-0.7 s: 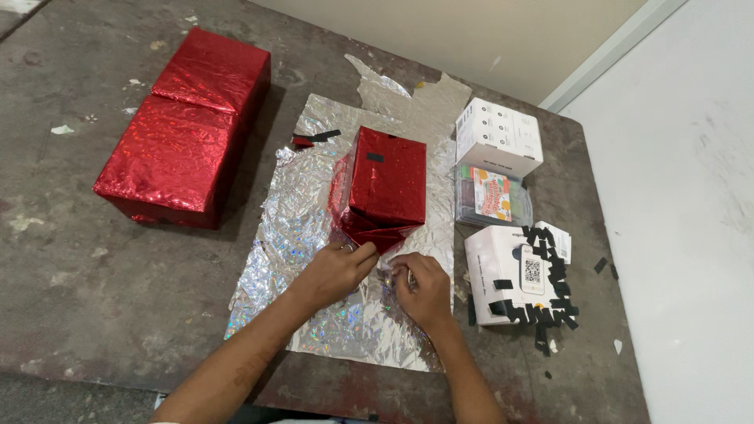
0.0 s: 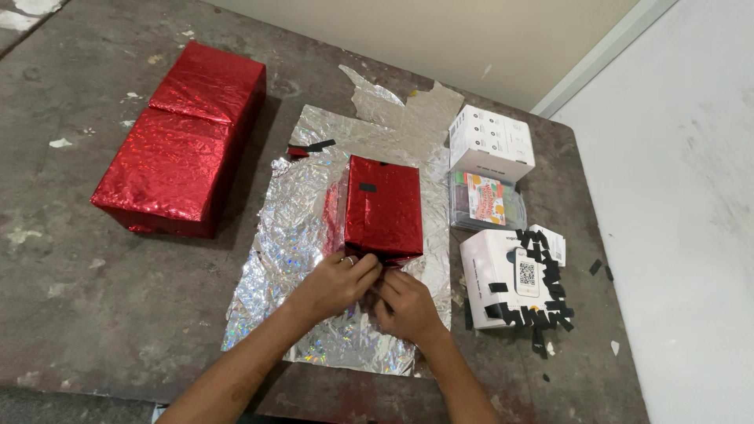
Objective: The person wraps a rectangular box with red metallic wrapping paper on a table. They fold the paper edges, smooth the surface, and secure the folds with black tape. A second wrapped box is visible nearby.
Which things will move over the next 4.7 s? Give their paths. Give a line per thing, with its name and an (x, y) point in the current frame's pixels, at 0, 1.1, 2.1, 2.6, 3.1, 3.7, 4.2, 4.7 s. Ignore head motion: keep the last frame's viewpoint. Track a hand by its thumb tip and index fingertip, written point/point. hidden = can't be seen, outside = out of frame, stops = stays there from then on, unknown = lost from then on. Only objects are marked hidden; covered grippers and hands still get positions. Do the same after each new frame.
piece of black tape: (498, 287) (498, 287) (498, 287) (498, 287) hidden hidden (383, 254) (375, 258)
left hand: (363, 286)/(374, 265) (355, 266)/(372, 257) stops
right hand: (380, 299)/(375, 285) (400, 276)/(387, 254) (395, 281)/(383, 259) (430, 278)/(422, 270) (490, 291)/(487, 276) (483, 285)/(486, 274) (395, 257)/(394, 246) (383, 260)/(396, 239)

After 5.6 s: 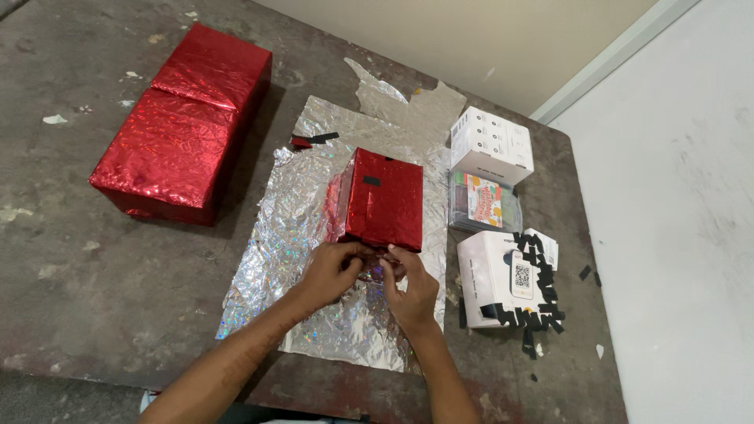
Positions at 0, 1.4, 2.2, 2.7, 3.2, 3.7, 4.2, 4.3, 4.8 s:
right hand: (383, 261)/(394, 248) (381, 248)/(392, 228) (382, 251)/(392, 231) (385, 250)/(393, 228) (376, 250)/(394, 229) (387, 250)/(393, 229) (387, 246)/(394, 229) (384, 247)/(393, 229) (381, 242)/(393, 229)

